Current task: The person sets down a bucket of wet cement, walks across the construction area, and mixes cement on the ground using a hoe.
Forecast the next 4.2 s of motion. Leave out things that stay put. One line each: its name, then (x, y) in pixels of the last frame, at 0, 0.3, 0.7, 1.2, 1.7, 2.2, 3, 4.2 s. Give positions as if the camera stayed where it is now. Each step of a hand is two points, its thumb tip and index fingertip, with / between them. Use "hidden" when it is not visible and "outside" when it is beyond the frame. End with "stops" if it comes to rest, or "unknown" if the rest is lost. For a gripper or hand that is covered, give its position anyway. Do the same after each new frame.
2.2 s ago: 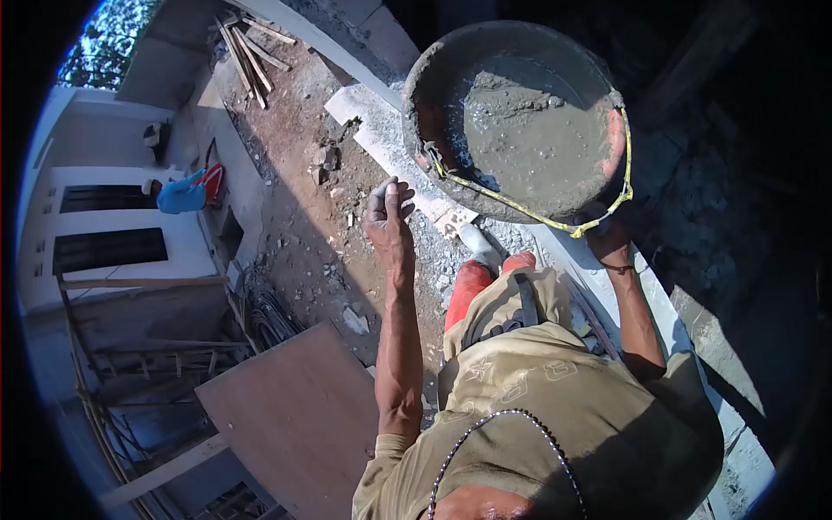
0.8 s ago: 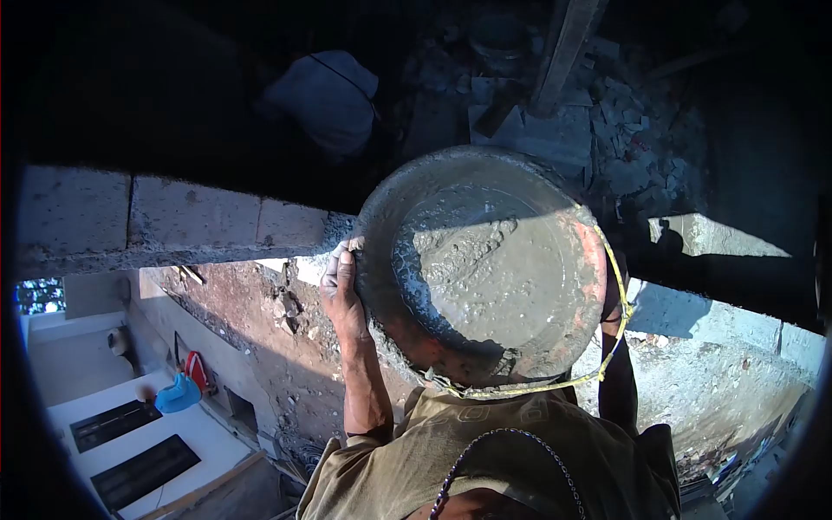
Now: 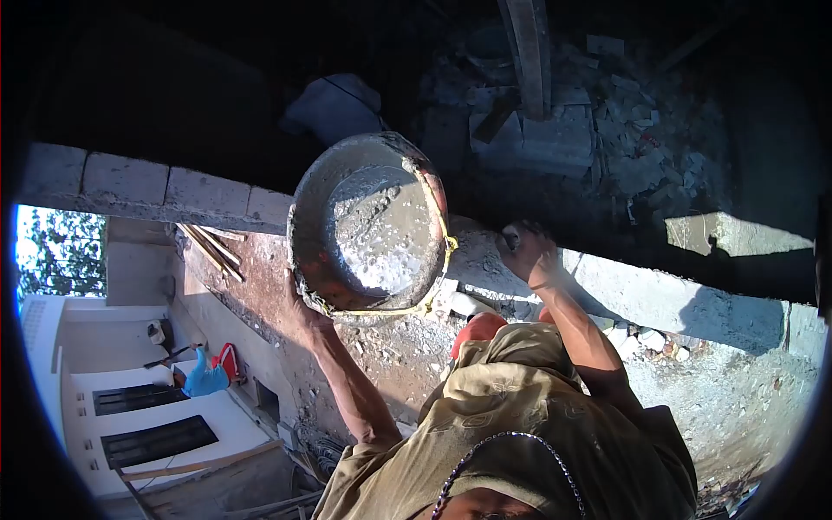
cement bucket with yellow rope handle: (369, 226) (371, 230) (371, 229) (366, 231) (367, 232) (371, 232) (371, 231) (355, 248)
left hand: (287, 275)/(301, 257) (294, 296)/(308, 272) (305, 313)/(320, 301) (314, 311)/(318, 294) (315, 312)/(319, 292) (319, 301)/(324, 295) (312, 285)/(303, 273) (298, 288)/(296, 280)
right hand: (504, 237)/(511, 232) (505, 243)/(513, 233) (506, 250)/(513, 239) (506, 248)/(515, 242) (502, 237)/(512, 234) (412, 171)/(424, 159) (412, 179)/(417, 170) (400, 183)/(402, 177)

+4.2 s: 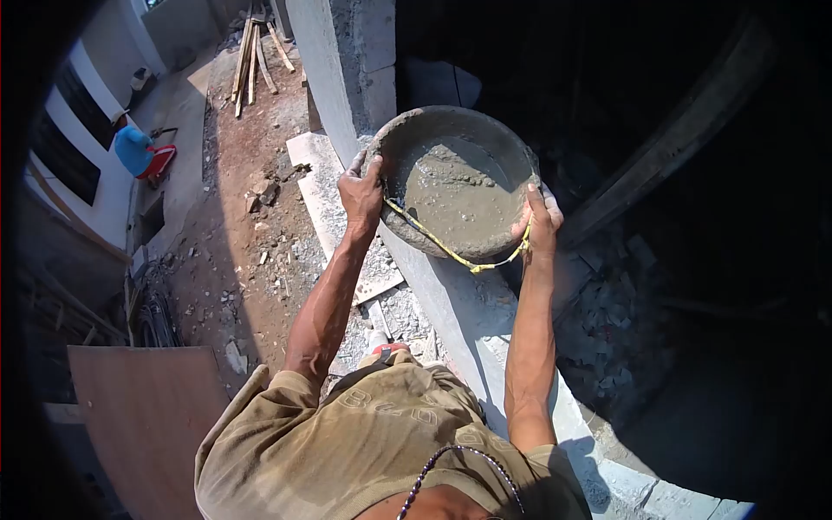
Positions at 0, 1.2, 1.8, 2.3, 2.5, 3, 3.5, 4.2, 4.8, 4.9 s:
left hand: (380, 158)/(371, 152) (376, 158)/(368, 153) (382, 159)/(383, 152) (383, 162)/(390, 162) (378, 162)/(382, 155) (379, 161)/(385, 157) (378, 161)/(383, 157) (379, 158)/(386, 158) (357, 228)/(363, 238) (364, 269)/(358, 282)
right hand: (533, 186)/(527, 184) (535, 187)/(529, 184) (538, 189)/(533, 184) (542, 191)/(535, 186) (542, 192)/(534, 187) (546, 192)/(537, 186) (544, 192)/(537, 187) (548, 193)/(535, 190) (615, 403)/(612, 329) (599, 489)/(631, 427)

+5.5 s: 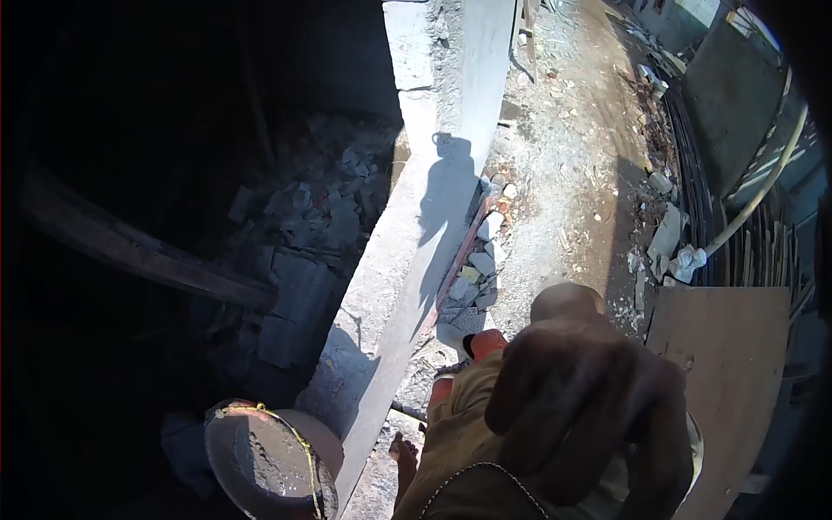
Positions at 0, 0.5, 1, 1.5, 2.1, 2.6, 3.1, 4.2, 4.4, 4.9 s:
left hand: (401, 433)/(406, 441) (412, 414)/(414, 421) (441, 362)/(442, 370) (521, 223)/(519, 230) (544, 131)/(545, 134) (569, 117)/(568, 120) (585, 100)/(584, 103) unknown
right hand: outside (687, 409)/(646, 384) (610, 348)/(606, 356) (655, 236)/(653, 242) (634, 237)/(634, 239) (649, 187)/(647, 188) (645, 96)/(643, 98) unknown

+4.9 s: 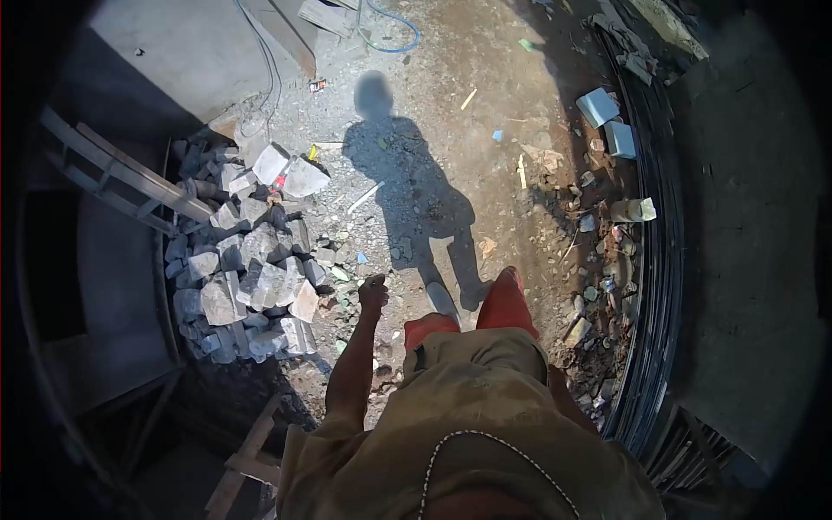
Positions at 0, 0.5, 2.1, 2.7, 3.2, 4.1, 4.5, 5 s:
left hand: (382, 278)/(383, 278) (434, 143)/(433, 149) outside outside outside outside outside outside
right hand: (542, 366)/(542, 368) (557, 207)/(555, 209) outside outside outside outside outside outside

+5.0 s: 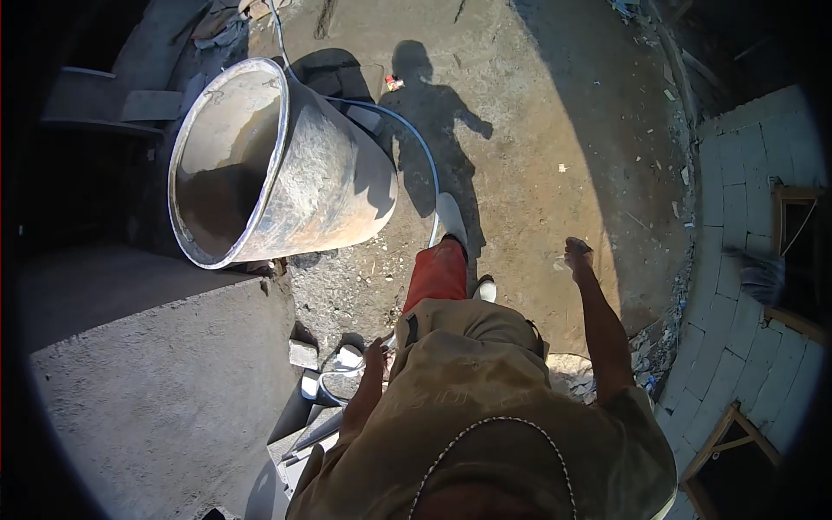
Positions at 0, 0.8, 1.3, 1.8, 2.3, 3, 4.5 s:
left hand: (379, 336)/(383, 341) (384, 33)/(388, 40) outside outside outside outside outside
right hand: (565, 243)/(566, 243) (529, 100)/(528, 102) outside outside outside outside outside

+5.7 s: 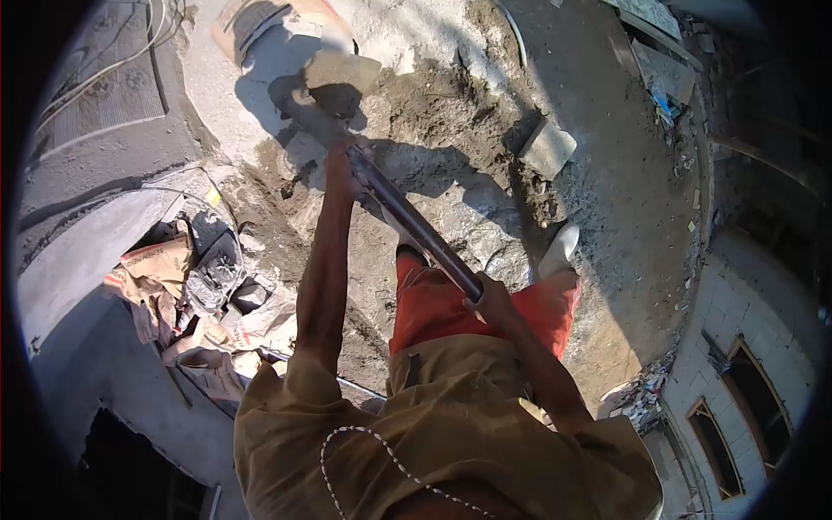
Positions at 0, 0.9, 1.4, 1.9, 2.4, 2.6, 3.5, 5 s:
hoe with wooden handle: (370, 178) (424, 133) (472, 257) (432, 122) (479, 176) (497, 209) (441, 160) (407, 180)
left hand: (351, 138)/(354, 139) (439, 115)/(434, 120) (487, 247)/(481, 247) (457, 116)/(455, 119) (508, 177)/(506, 178) (516, 210)/(512, 217) (467, 152)/(464, 156) (420, 181)/(417, 188)
right hand: (467, 297)/(476, 279) (455, 208)/(457, 207) (493, 331)/(495, 327) (485, 193)/(485, 191) (529, 253)/(528, 251) (528, 284)/(529, 284) (472, 237)/(472, 235) (429, 263)/(432, 265)

